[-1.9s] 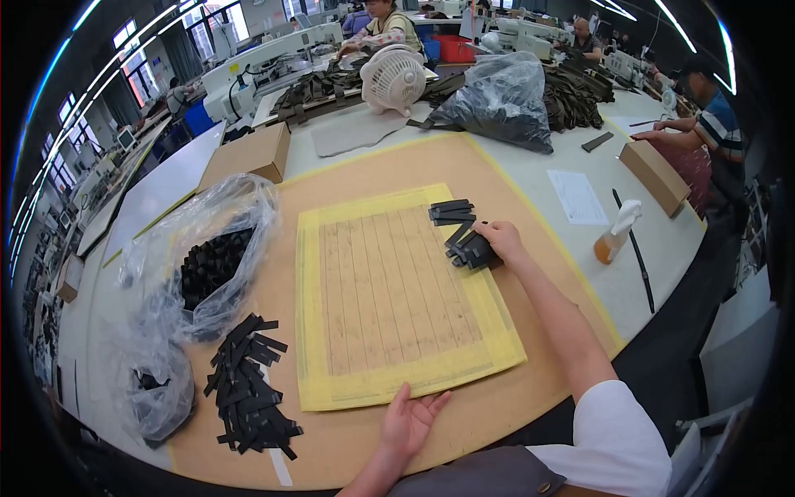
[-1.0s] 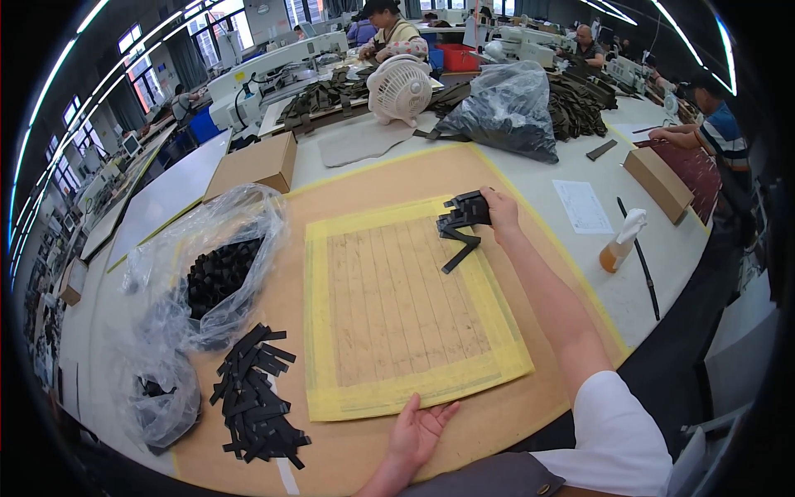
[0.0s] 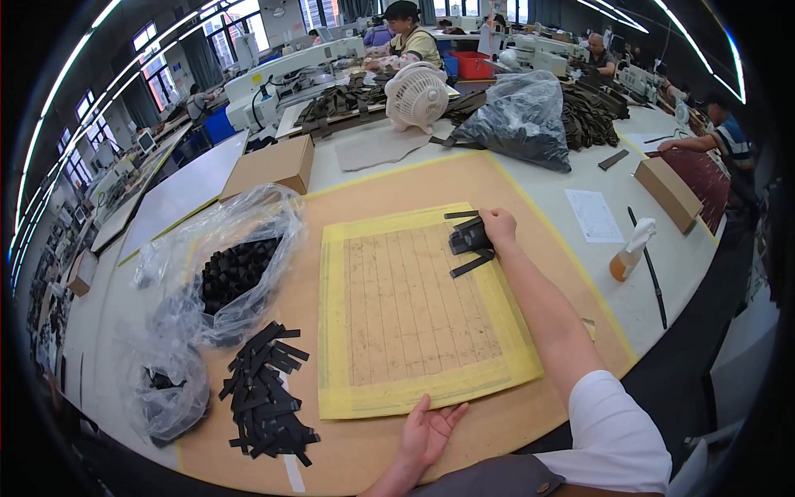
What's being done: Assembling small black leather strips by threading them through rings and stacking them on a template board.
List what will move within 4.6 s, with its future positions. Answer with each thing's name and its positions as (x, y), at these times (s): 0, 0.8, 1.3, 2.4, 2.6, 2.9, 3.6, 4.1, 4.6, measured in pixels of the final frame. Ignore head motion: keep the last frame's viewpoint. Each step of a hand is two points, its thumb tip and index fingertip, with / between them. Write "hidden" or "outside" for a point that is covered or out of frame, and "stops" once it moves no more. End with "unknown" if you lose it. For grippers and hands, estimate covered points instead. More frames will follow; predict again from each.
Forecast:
bundle of black leather strips: (470, 236) (492, 253) (489, 281) (385, 340) (386, 357) (397, 363) (394, 366) (390, 367) (388, 376)
left hand: (424, 396)/(443, 384) (460, 334)/(445, 304) (444, 319)/(448, 308) (395, 338)/(392, 316) (403, 353)/(402, 336) (411, 363)/(409, 344) (403, 363)/(405, 344) (398, 362)/(403, 343) (350, 362)/(387, 351)
right hand: (482, 211)/(488, 215) (505, 223)/(502, 233) (501, 264)/(502, 276) (423, 338)/(418, 345) (408, 363)/(411, 354) (415, 365)/(405, 355) (407, 370)/(401, 360) (405, 372)/(404, 365) (400, 381)/(401, 374)

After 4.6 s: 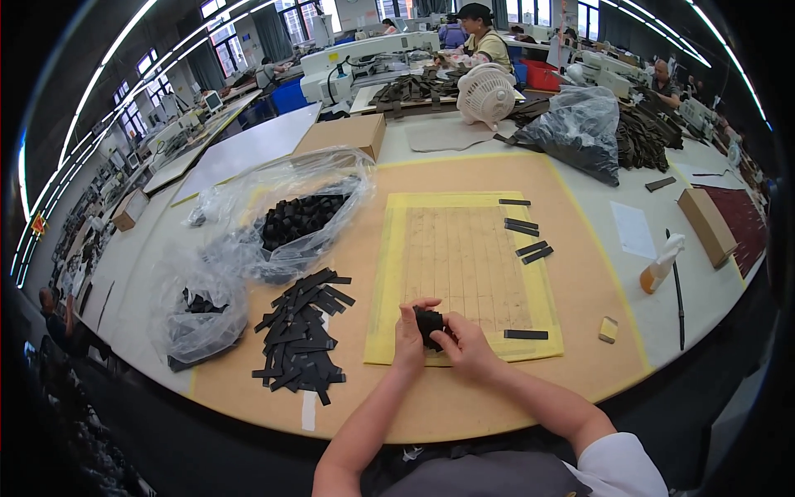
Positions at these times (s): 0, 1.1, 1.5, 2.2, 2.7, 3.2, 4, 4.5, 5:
bundle of black leather strips: (429, 327) (446, 318) (419, 322) (415, 328) (415, 328) (415, 328) (416, 328) (416, 326) (412, 321)
black leather strip: (525, 334) (525, 334) (517, 330) (528, 253) (532, 252) (522, 235) (525, 229) (516, 208) (510, 210)
left hand: (398, 305)/(433, 306) (398, 307)/(402, 299) (430, 306)/(435, 300) (435, 317)/(435, 314) (437, 319)/(437, 316) (436, 320)/(437, 317) (439, 319)/(439, 316) (437, 318)/(438, 315) (425, 305)/(431, 297)
right hand: (438, 334)/(441, 328) (449, 332)/(450, 314) (500, 334)/(503, 316) (545, 260)/(545, 254) (536, 255)/(534, 245) (523, 238)/(525, 229) (522, 232)/(525, 219) (514, 211)/(515, 197) (511, 220)/(515, 209)

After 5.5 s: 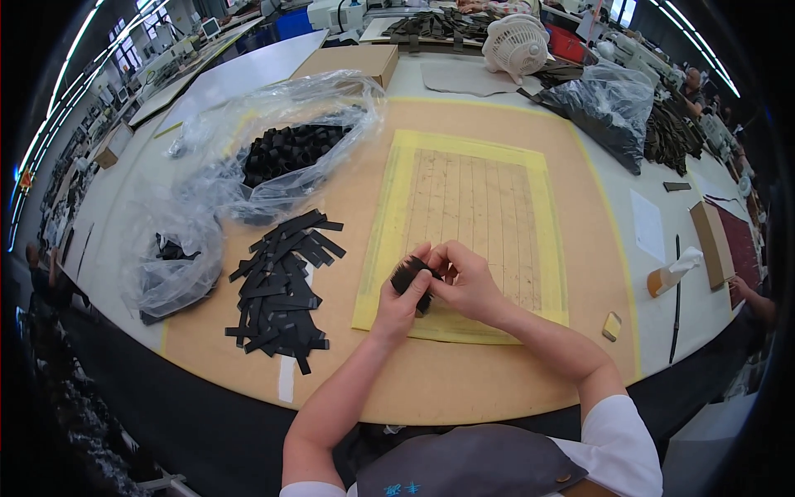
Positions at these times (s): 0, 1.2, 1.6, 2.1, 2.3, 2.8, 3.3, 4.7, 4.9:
yellow-edged template board: (470, 229) (483, 238) (504, 272) (519, 254) (519, 254) (513, 250) (497, 191) stops
bundle of black leather strips: (411, 281) (361, 291) (398, 187) (390, 292) (399, 316) (407, 325) (412, 298) (435, 319) (424, 316)
left hand: (426, 272)/(426, 248) (377, 275)/(381, 270) (413, 175)/(414, 177) (416, 287)/(420, 273) (426, 312)/(431, 302) (427, 314)/(432, 302) (433, 288)/(437, 272) (460, 328)/(464, 301) (451, 315)/(453, 289)
right hand: (429, 277)/(437, 268) (534, 261)/(550, 233) (512, 386)/(517, 349) (484, 324)/(470, 307) outside outside outside (435, 341)/(435, 323) (461, 323)/(462, 286)

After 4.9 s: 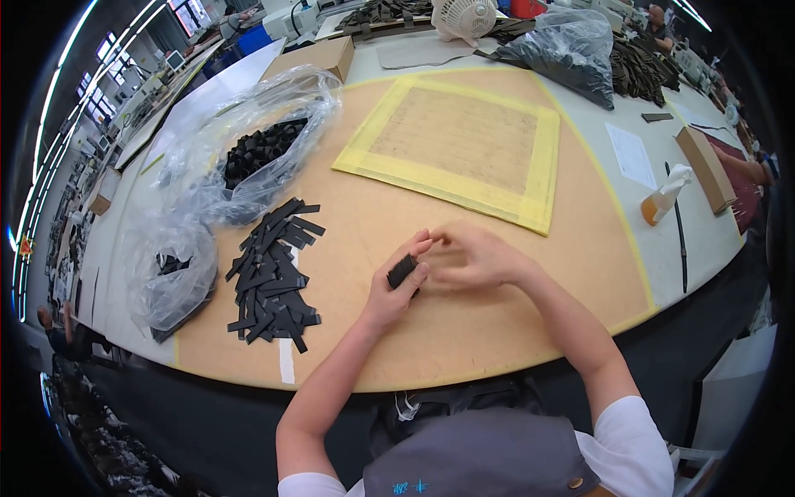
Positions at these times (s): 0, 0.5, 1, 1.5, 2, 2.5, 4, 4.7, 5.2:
yellow-edged template board: (457, 144) (457, 145) (457, 168) stops
bundle of black leather strips: (402, 273) (411, 280) (398, 273) (393, 278) (415, 306) (404, 295) (401, 303) (412, 309) (419, 316)
black leather strip with ring: hidden hidden hidden (439, 287) (452, 299) (443, 292) (444, 302) (451, 320) (450, 325)
left hand: (428, 268)/(427, 243) (434, 279)/(438, 263) (415, 263)/(419, 240) (416, 276)/(428, 267) (436, 311)/(436, 308) (428, 299)/(429, 289) (427, 307)/(424, 293) (434, 318)/(435, 307) (437, 325)/(439, 313)
right hand: (441, 275)/(436, 239) (520, 226)/(508, 194) (429, 273)/(424, 260) (445, 285)/(442, 286) (452, 302)/(449, 294) (457, 275)/(454, 279) (463, 300)/(444, 292) (457, 311)/(455, 308) (461, 318)/(462, 313)

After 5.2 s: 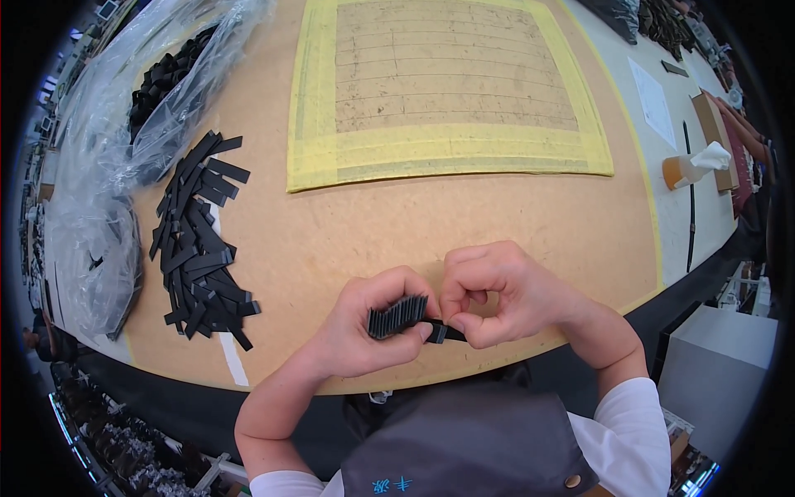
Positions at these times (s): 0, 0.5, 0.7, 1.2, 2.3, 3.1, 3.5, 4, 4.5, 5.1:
bundle of black leather strips: (397, 317) (363, 311) (356, 305) (363, 292) (358, 410) (294, 448) (295, 443) (293, 444) (282, 451) (310, 446)
thread snips: hidden hidden hidden hidden hidden hidden hidden hidden (298, 419) (364, 421)
black leather strip with ring: (445, 333) (446, 297) (443, 286) (423, 278) (375, 397) (289, 436) (290, 429) (288, 428) (283, 433) (350, 440)
left hand: (425, 331)/(427, 313) (408, 311)/(407, 293) (406, 301)/(405, 286) (410, 291)/(402, 285) (380, 410)/(373, 402) (296, 443)/(296, 438) (296, 437)/(297, 433) (294, 437)/(294, 432) (287, 443)/(283, 438) (338, 440)/(337, 433)
right hand: (460, 322)/(464, 316) (455, 311)/(450, 287) (447, 305)/(444, 276) (437, 300)/(429, 266) (380, 399)/(382, 394) (319, 346)/(313, 322) (293, 329)/(280, 319) (298, 343)/(291, 330) (298, 434)/(294, 421) (355, 446)/(358, 438)

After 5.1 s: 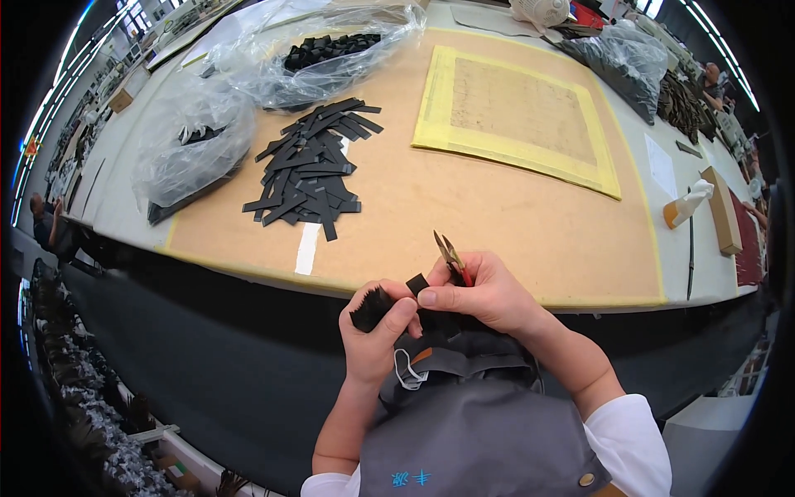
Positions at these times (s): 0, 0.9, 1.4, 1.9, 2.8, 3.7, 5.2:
bundle of black leather strips: (371, 309) (418, 282) (425, 282) (428, 285) (430, 314) (410, 286) (276, 313)
thread snips: (452, 260) (473, 280) (477, 281) (479, 281) (517, 298) (527, 304) (417, 314)
black leather strip with ring: (422, 298) (473, 300) (477, 302) (479, 304) (485, 274) (436, 253) (277, 276)
left hand: (408, 301)/(406, 299) (452, 274)/(449, 277) (460, 273)/(456, 278) (464, 276)/(459, 279) (470, 307)/(467, 308) (445, 272)/(438, 281) (289, 294)/(292, 302)
right hand: (431, 294)/(432, 293) (486, 288)/(473, 287) (490, 289)/(476, 289) (491, 289)/(478, 292) (488, 296)/(490, 292) (492, 300)/(477, 281) (429, 324)/(420, 325)

